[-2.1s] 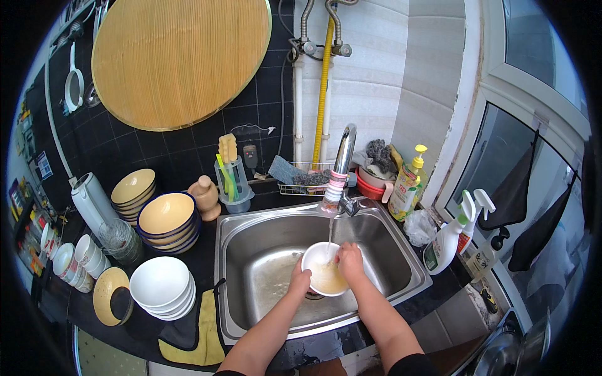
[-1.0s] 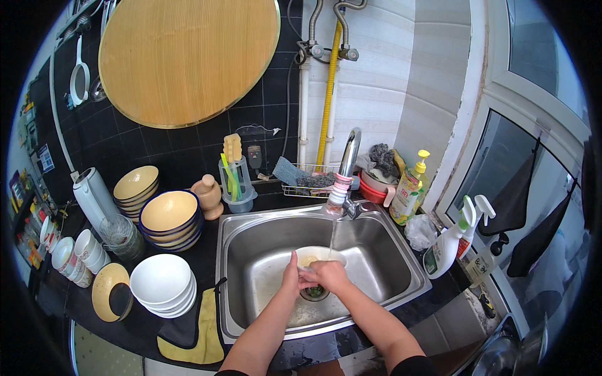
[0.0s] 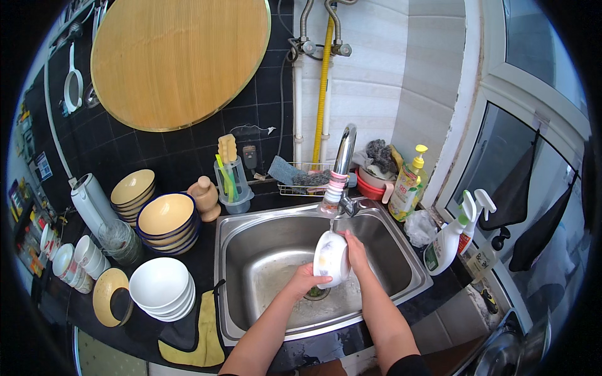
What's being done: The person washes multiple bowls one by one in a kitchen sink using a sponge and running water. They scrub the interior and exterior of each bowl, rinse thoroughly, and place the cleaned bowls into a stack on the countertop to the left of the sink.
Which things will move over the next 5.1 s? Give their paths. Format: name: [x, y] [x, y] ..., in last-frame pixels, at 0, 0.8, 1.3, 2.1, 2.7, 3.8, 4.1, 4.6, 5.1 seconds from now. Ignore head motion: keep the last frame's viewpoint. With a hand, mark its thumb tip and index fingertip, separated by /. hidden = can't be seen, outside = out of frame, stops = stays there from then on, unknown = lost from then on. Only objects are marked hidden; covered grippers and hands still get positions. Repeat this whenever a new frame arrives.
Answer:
white ceramic bowl: [331, 259] [320, 261] [325, 257] [300, 246] [323, 260] [321, 267] [315, 248] [324, 260] [319, 259]
gray dishcloth: hidden [318, 245] [320, 250] [322, 257] hidden [322, 240] [331, 238] [345, 234] [336, 234]
left hand: [330, 279]/[331, 265] [327, 276]/[326, 265] [325, 270]/[323, 257] [307, 257]/[298, 242] [309, 258]/[312, 250] [326, 276]/[323, 267] [306, 255]/[306, 243] [316, 265]/[315, 254] [314, 259]/[312, 252]
right hand: [348, 234]/[339, 236] [325, 256]/[318, 248] [344, 238]/[336, 237] [327, 246]/[319, 247] [347, 238]/[341, 239] [333, 246]/[323, 240] [348, 240]/[332, 238] [345, 239]/[338, 235] [338, 239]/[333, 232]

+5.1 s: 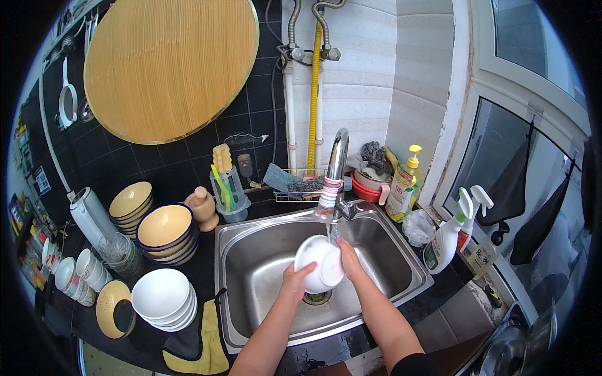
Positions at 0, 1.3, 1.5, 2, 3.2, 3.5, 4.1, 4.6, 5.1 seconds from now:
white ceramic bowl: [319, 264] [328, 248] [328, 254] [307, 258] [323, 273] [326, 283] [312, 254] [319, 258] [326, 250]
gray dishcloth: [335, 238] [348, 240] [338, 240] [307, 281] [330, 253] [305, 272] [334, 267] [341, 291] [339, 298]
left hand: [314, 264]/[311, 258] [305, 259]/[312, 261] [306, 258]/[299, 256] [295, 262]/[295, 264] [306, 276]/[309, 273] [310, 278]/[312, 274] [299, 274]/[297, 264] [300, 271]/[296, 249] [311, 262]/[299, 243]
right hand: [337, 242]/[331, 237] [348, 238]/[347, 238] [334, 246]/[341, 240] [315, 282]/[310, 277] [335, 257]/[332, 248] [312, 271]/[305, 265] [331, 260]/[335, 258] [329, 277]/[337, 269] [343, 248]/[341, 248]

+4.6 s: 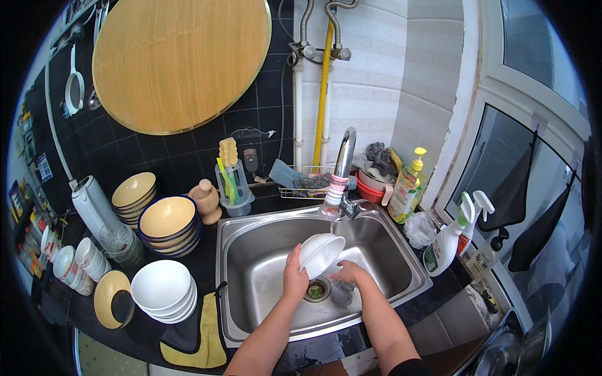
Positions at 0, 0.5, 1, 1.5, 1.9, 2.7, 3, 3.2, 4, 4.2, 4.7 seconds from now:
white ceramic bowl: [321, 256] [328, 248] [337, 241] [329, 240] [316, 244] [316, 248] [324, 253] [314, 256] [329, 259] [322, 256] [310, 257]
left hand: [301, 267]/[298, 245] [312, 259]/[301, 240] [320, 261]/[305, 240] [318, 260]/[296, 239] [310, 258]/[286, 247] [306, 269]/[296, 252] [305, 269]/[298, 250] [302, 272]/[296, 257] [324, 257]/[309, 258] [324, 264]/[302, 246] [294, 298]/[292, 255]
right hand: [329, 274]/[337, 267] [344, 246]/[343, 247] [356, 241]/[354, 243] [350, 240]/[351, 244] [341, 246]/[342, 239] [325, 262]/[331, 261] [336, 247]/[347, 247] [336, 247]/[342, 248] [342, 270]/[345, 272] [328, 268]/[326, 266] [307, 243]/[298, 241]

